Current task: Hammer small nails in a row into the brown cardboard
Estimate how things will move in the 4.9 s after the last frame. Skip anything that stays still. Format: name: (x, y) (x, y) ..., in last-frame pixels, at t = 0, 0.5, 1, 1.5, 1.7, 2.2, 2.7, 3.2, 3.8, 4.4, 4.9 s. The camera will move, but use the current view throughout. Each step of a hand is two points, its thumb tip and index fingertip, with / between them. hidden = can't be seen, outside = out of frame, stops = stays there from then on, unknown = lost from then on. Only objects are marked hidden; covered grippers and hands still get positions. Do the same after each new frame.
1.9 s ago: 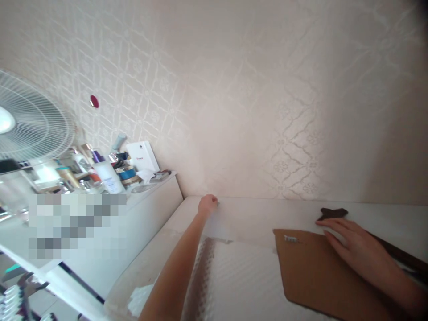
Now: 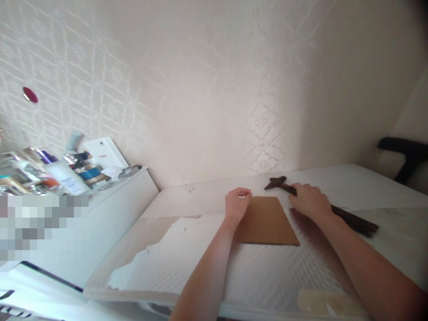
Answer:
dark long-handled hammer: (317, 204) (319, 204) (317, 196) (314, 197) (308, 198) (299, 202) (303, 200) (307, 199) (309, 199) (307, 200) (305, 201)
small silver nail: (250, 193) (253, 199) (252, 201) (249, 200) (248, 199) (245, 200) (245, 200) (251, 202) stops
left hand: (250, 195)/(252, 194) (251, 200)/(253, 199) (252, 203)/(252, 202) (249, 198)/(252, 203) (246, 193)/(251, 201) (240, 187)/(250, 201) (240, 187)/(250, 199) (249, 202)/(250, 200) stops
right hand: (293, 195)/(292, 188) (294, 193)/(293, 187) (293, 184)/(292, 179) (291, 183)/(288, 177) (287, 183)/(279, 181) (271, 194)/(266, 190) (273, 194)/(266, 191) (276, 191)/(272, 187) (277, 192)/(272, 187) (276, 193)/(270, 189) (274, 195)/(267, 192)

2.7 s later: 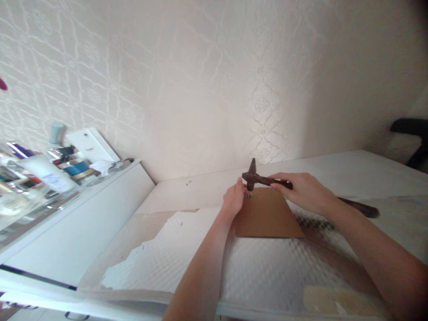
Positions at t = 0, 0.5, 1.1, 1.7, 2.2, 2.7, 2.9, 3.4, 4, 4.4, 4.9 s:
left hand: (239, 178)/(250, 191) (249, 194)/(250, 191) (249, 193)/(250, 191) (249, 194)/(249, 191) (246, 192)/(249, 191) stops

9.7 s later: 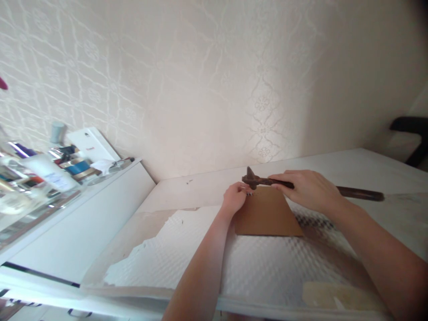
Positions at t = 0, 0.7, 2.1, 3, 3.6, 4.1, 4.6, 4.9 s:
dark long-handled hammer: (310, 187) (309, 187) (307, 189) (308, 189) (323, 184) (329, 186) (328, 189) (326, 193)
right hand: (276, 185)/(268, 181) (276, 185)/(268, 181) (278, 185)/(268, 182) (277, 185)/(268, 181) (285, 177)/(286, 169) (293, 176)/(296, 172) (293, 182)/(293, 178) (292, 183)/(292, 178)

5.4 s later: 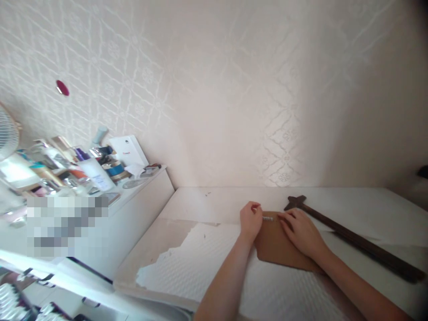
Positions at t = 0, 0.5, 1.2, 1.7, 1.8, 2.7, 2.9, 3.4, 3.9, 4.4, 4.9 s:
dark long-handled hammer: (344, 232) (344, 232) (344, 232) (344, 232) (344, 232) (344, 232) (344, 232) (344, 232) (344, 232) (349, 231) (343, 222)
small silver nail: hidden hidden hidden (243, 201) (251, 202) (274, 209) (276, 209) (276, 215) stops
left hand: (258, 207)/(259, 205) (206, 193)/(208, 194) (213, 194)/(217, 193) (240, 202)/(244, 202) (248, 202)/(252, 202) (271, 208)/(274, 209) (273, 209)/(276, 210) (275, 215)/(275, 213) (275, 216)/(276, 215) (274, 217)/(274, 214) (267, 213)/(272, 210)
right hand: (282, 221)/(278, 218) (285, 223)/(280, 218) (285, 224)/(281, 219) (284, 223)/(280, 217) (283, 222)/(280, 217) (284, 219)/(279, 217) (284, 219)/(279, 217) (284, 219)/(279, 218) (284, 219)/(279, 218) (307, 213)/(309, 203) (313, 206)/(306, 197)

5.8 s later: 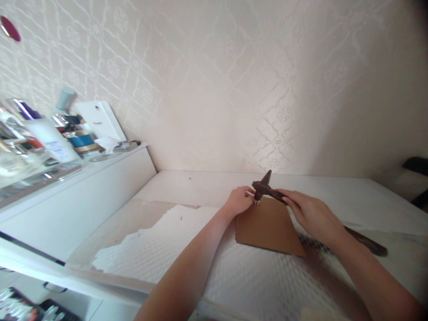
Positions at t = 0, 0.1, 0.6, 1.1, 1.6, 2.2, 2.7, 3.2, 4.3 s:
dark long-handled hammer: (315, 214) (316, 215) (319, 213) (316, 218) (320, 215) (321, 217) (318, 222) (315, 228) (313, 216)
left hand: (252, 199)/(257, 198) (252, 199)/(257, 197) (254, 200)/(257, 196) (254, 199)/(256, 197) (255, 200)/(257, 197) (258, 206)/(257, 195) (258, 220)/(258, 195) stops
right hand: (286, 201)/(276, 195) (286, 201)/(276, 195) (290, 197)/(280, 191) (288, 198)/(277, 193) (291, 195)/(280, 190) (291, 195)/(280, 192) (292, 194)/(282, 199) (287, 198)/(279, 205) (284, 200)/(275, 192)

